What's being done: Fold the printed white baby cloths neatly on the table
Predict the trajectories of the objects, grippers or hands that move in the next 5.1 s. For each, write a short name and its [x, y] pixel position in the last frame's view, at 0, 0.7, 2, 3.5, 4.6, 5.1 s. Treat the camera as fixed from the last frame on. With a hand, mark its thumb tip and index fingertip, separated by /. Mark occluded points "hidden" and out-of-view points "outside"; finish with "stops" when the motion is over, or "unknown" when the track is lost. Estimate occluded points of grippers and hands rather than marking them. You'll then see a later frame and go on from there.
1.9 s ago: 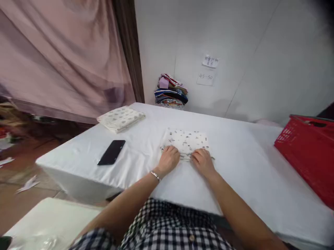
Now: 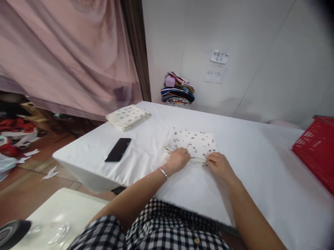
left hand: [190, 157]/[188, 160] [167, 151]/[166, 147] [165, 154]/[170, 152] [165, 152]/[168, 150] [166, 155]/[168, 155] [166, 156]/[168, 154]

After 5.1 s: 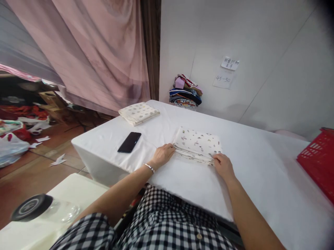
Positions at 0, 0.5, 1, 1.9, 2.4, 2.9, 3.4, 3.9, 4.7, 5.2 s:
left hand: [174, 151]/[176, 151] [174, 147]/[174, 143] [173, 148]/[174, 146] [171, 147]/[171, 147] [171, 149]/[171, 149] [174, 149]/[182, 142] [187, 151]/[187, 154] [190, 154]/[189, 154] [188, 152]/[187, 154] [187, 149]/[183, 153]
right hand: [216, 159]/[212, 160] [216, 159]/[212, 160] [216, 159]/[212, 160] [216, 159]/[212, 159] [216, 159]/[212, 159] [216, 159]/[211, 159] [210, 158]/[207, 157] [220, 157]/[216, 156] [224, 159]/[227, 165] [225, 160]/[226, 163]

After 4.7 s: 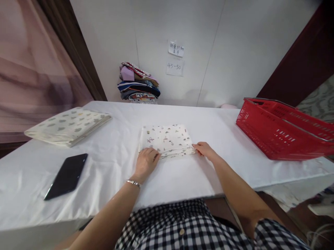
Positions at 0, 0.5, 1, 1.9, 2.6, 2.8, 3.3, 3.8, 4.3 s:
left hand: [159, 154]/[158, 156] [157, 152]/[153, 158] [159, 153]/[158, 153] [168, 150]/[169, 152] [169, 152]/[170, 153] [169, 152]/[170, 154] [167, 151]/[168, 149] [166, 153]/[167, 151] [165, 152]/[165, 154]
right hand: [193, 146]/[197, 150] [194, 146]/[196, 149] [193, 149]/[191, 147] [193, 150]/[190, 147] [193, 150]/[190, 149] [189, 151]/[186, 146] [184, 150]/[180, 150] stops

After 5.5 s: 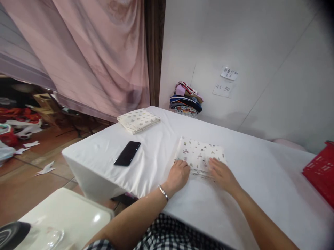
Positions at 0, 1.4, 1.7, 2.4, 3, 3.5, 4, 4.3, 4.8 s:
folded white cloth with small dark prints: [201, 157] [203, 159] [211, 160] stops
left hand: [189, 170]/[188, 173] [185, 155]/[178, 150] [196, 162]/[188, 154] [193, 164]/[189, 160] [191, 159]/[190, 164] [193, 159]/[195, 162] [189, 148]/[188, 148] [189, 147]/[187, 147] [189, 146]/[190, 149]
right hand: [211, 169]/[207, 162] [219, 160]/[224, 156] unknown

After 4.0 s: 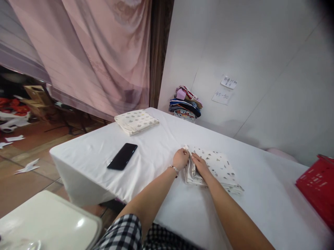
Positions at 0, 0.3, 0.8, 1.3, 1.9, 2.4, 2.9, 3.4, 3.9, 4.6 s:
left hand: [187, 154]/[187, 154] [187, 153]/[186, 152] [188, 152]/[188, 155] [186, 151]/[186, 154] [187, 152]/[187, 155] [186, 152]/[186, 154] [188, 154]/[187, 157] [190, 166]/[189, 167] [189, 167]/[187, 168] [187, 169]/[186, 168]
right hand: [191, 156]/[189, 154] [192, 156]/[189, 154] [192, 156]/[190, 153] [190, 157]/[189, 154] [193, 150]/[194, 145] [192, 151]/[193, 146] [193, 157]/[192, 151] [188, 175]/[192, 161] [190, 178]/[191, 163] [190, 176]/[189, 169]

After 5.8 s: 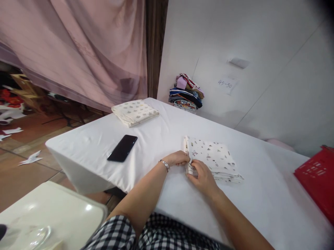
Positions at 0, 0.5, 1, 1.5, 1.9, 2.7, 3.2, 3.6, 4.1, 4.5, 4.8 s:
left hand: [189, 162]/[185, 162] [188, 150]/[188, 151] [188, 151]/[191, 150] [189, 147]/[187, 150] [186, 146]/[186, 148] [188, 145]/[188, 147] [190, 144]/[188, 148] [189, 142]/[187, 148] [189, 147]/[188, 148] stops
right hand: [189, 173]/[190, 166] [194, 157]/[193, 159] [189, 152]/[190, 151] [194, 154]/[191, 152] [194, 154]/[191, 152] [191, 154]/[188, 148] [193, 150]/[192, 148] [190, 153]/[189, 153] [200, 154]/[201, 148] [199, 156]/[201, 149] [190, 150]/[191, 142]

